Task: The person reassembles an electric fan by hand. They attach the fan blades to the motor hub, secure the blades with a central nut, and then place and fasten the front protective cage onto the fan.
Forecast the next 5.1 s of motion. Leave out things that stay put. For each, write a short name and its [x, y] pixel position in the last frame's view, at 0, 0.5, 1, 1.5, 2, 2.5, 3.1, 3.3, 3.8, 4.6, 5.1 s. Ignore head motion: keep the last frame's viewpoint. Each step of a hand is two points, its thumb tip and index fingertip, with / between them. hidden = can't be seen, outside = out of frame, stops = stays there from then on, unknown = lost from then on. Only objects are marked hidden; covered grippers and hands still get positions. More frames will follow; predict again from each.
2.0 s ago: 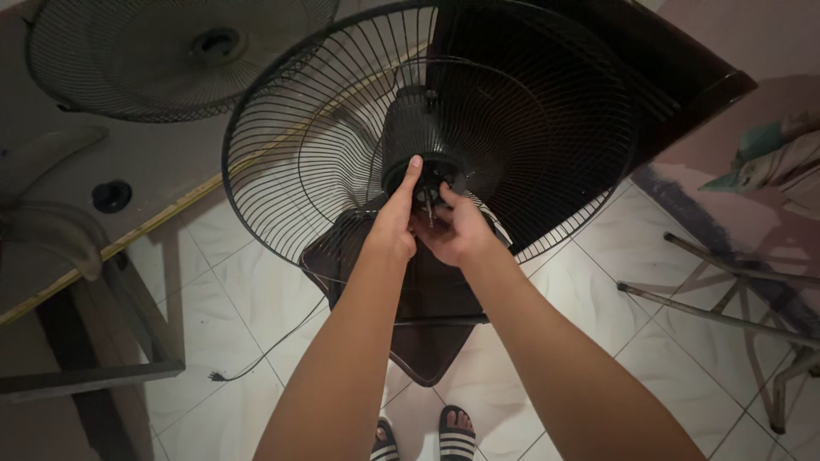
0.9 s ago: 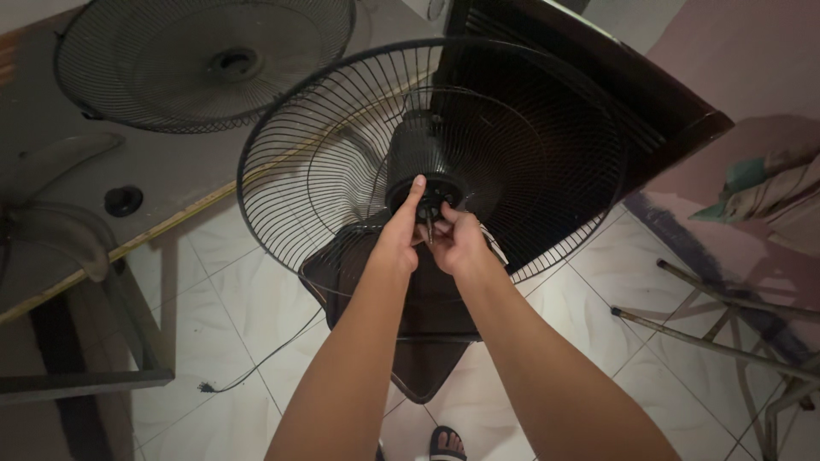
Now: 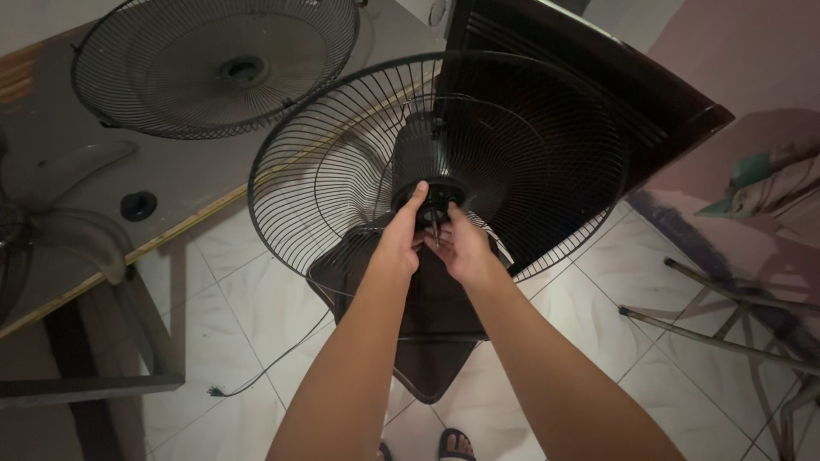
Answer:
black fan body with rear cage: [429, 183] [427, 183] [429, 182] [428, 180] [430, 183] [429, 183] [429, 181] [430, 184] [430, 187] [429, 183] [418, 159]
black rear cage lock ring: [436, 209] [433, 209] [437, 204] [436, 205] [438, 206] [436, 206] [438, 200] [440, 199] [433, 211] [432, 207] [421, 178]
left hand: [421, 185]/[432, 204] [422, 186]/[433, 202] [423, 183]/[420, 201] [421, 185]/[428, 203] [423, 187]/[430, 204] [423, 187]/[426, 204] [421, 184]/[426, 208] [422, 184]/[427, 204] [419, 194]/[431, 223] [439, 227]/[446, 228] [430, 200]/[440, 200]
right hand: [451, 203]/[434, 214] [445, 207]/[439, 219] [429, 205]/[438, 221] [456, 214]/[450, 215] [466, 227]/[459, 200] [467, 250]/[464, 248] [440, 209]/[453, 215] [423, 207]/[451, 226] [450, 209]/[436, 222] [451, 201]/[427, 226] [441, 175]/[430, 191]

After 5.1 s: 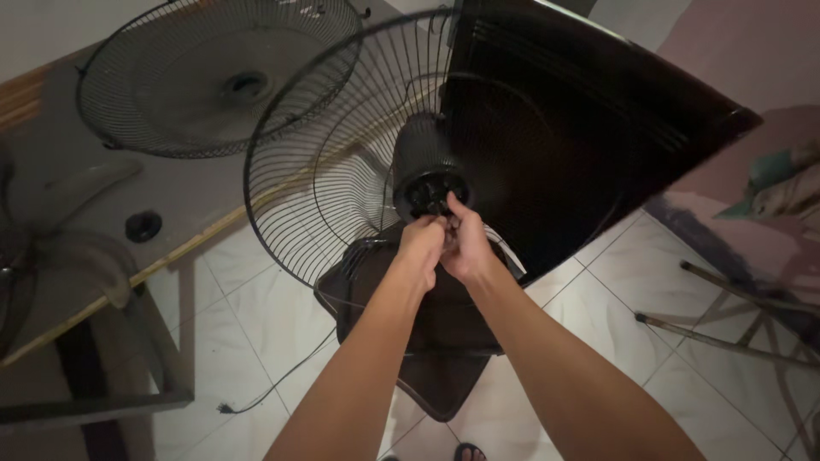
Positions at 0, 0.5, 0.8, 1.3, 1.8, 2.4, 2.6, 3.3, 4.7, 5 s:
black fan body with rear cage: [430, 178] [420, 155] [424, 165] [424, 172] [430, 164] [433, 173] stops
black rear cage lock ring: [433, 197] [422, 176] [428, 185] [427, 193] [432, 185] [436, 194] [436, 194] [430, 191] [432, 196] [436, 198]
left hand: [443, 219]/[453, 219] [432, 197]/[443, 197] [434, 207]/[444, 210] [441, 206]/[442, 213] [435, 212]/[438, 214] [441, 221]/[437, 224] [439, 221]/[437, 222] [436, 217]/[429, 226] [445, 219]/[451, 225] [412, 217]/[439, 240]
right hand: [454, 194]/[443, 211] [441, 177]/[424, 189] [447, 184]/[432, 196] [448, 186]/[436, 205] [450, 179]/[437, 195] [459, 194]/[441, 203] [457, 196]/[435, 203] [447, 189]/[435, 202] [456, 200]/[428, 206] [452, 219]/[436, 228]

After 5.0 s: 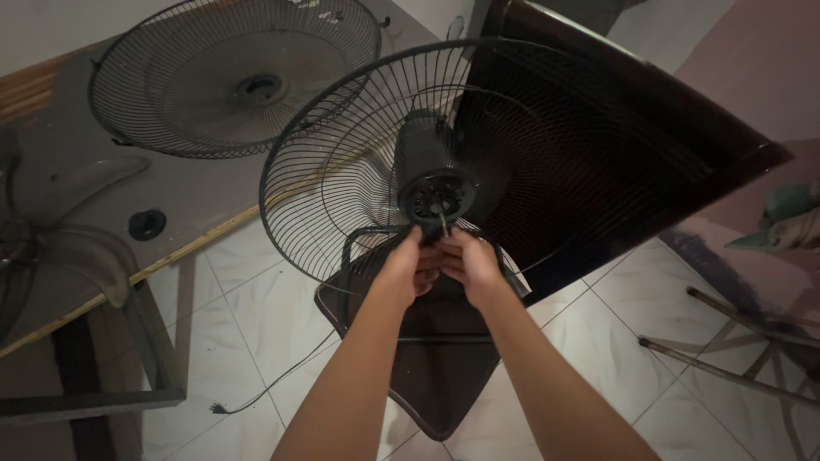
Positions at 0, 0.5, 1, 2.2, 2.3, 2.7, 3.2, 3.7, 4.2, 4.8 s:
black fan body with rear cage: [436, 179] [439, 187] [440, 187] [440, 187] [439, 190] [436, 190] [439, 192] [443, 200] stops
left hand: [417, 225]/[444, 249] [399, 284]/[415, 296] [406, 294]/[420, 304] [396, 255]/[403, 261] [394, 252]/[403, 257] [392, 260]/[401, 266] [395, 262]/[403, 267] [330, 315]/[334, 300] outside outside
right hand: [458, 228]/[441, 237] [454, 229]/[445, 238] [453, 234]/[449, 240] [457, 229]/[449, 243] [458, 232]/[449, 244] [445, 234]/[443, 240] [445, 237]/[444, 244] [406, 303]/[407, 276] outside/[232, 439] outside

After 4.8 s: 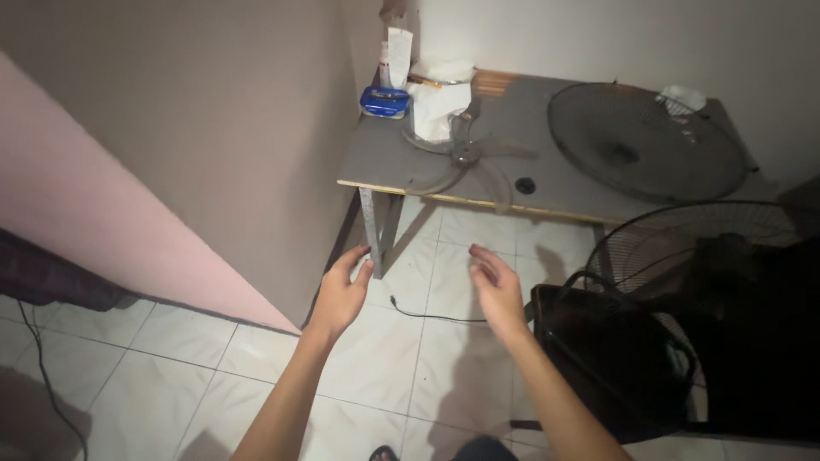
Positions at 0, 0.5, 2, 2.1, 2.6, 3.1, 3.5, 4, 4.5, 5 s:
translucent five-blade fan propeller: [465, 152] [465, 152] [485, 246] [503, 261] [614, 336] [719, 427] [754, 431] [730, 424] [731, 442] outside
left hand: [369, 262]/[364, 247] [379, 207]/[377, 201] [458, 240]/[441, 220] [480, 258]/[463, 236] [598, 339]/[574, 326] [709, 450]/[723, 440] [746, 454]/[770, 450] [716, 446]/outside outside outside/[670, 447]
right hand: [474, 267]/[473, 248] [462, 212]/[460, 203] [491, 318]/[483, 310] [504, 332]/[497, 328] [615, 424]/[621, 401] outside outside outside/[795, 431] outside/[774, 434] outside

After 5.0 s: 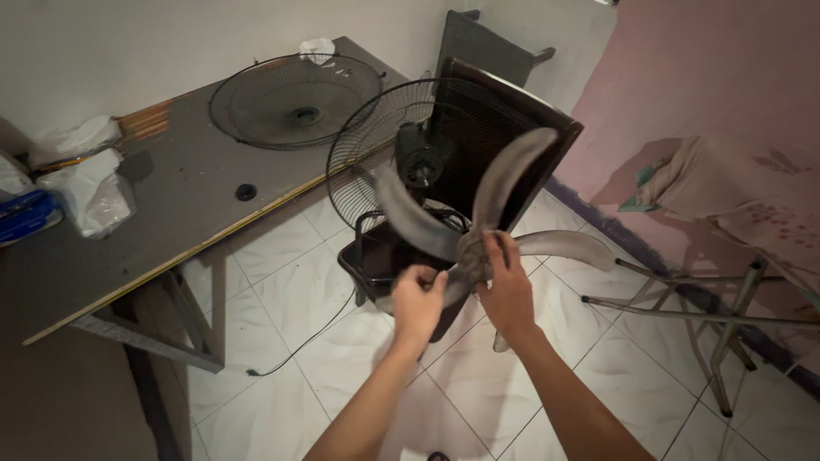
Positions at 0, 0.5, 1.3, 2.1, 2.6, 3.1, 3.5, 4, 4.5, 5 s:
translucent five-blade fan propeller: [473, 254] [457, 246] [428, 221] [413, 189] [411, 186] [412, 185] [411, 184] [412, 178] [412, 180] [423, 188]
left hand: [447, 275]/[433, 275] [449, 266]/[446, 260] [413, 240]/[419, 233] [405, 206]/[409, 206] [404, 203]/[405, 204] [402, 202]/[403, 204] [392, 205]/[391, 205] [377, 114]/[361, 89] [376, 104]/[369, 69] [368, 109]/[365, 72]
right hand: [481, 286]/[486, 231] [478, 279]/[478, 239] [406, 228]/[457, 201] [398, 196]/[430, 173] [395, 192]/[427, 171] [394, 193]/[428, 174] [395, 193]/[428, 170] [397, 191]/[426, 167] [400, 193]/[427, 170] [406, 198]/[437, 176]

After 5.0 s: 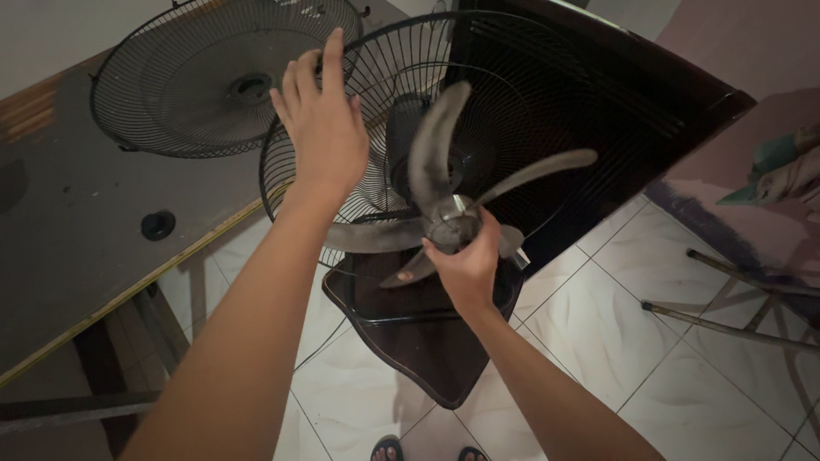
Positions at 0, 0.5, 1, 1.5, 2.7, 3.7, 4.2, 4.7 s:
translucent five-blade fan propeller: [452, 227] [488, 249] [486, 243] [450, 219] [451, 209] stops
left hand: [351, 102]/[335, 34] [391, 163]/[390, 127] [439, 196]/[434, 203] [453, 190]/[420, 149] [445, 186]/[414, 178] [437, 186]/[415, 184] [435, 188]/[417, 189] [432, 188]/[419, 190]
right hand: [425, 243]/[477, 206] [457, 263]/[515, 235] [458, 263]/[511, 227] [429, 244]/[473, 193] [429, 231]/[473, 185] stops

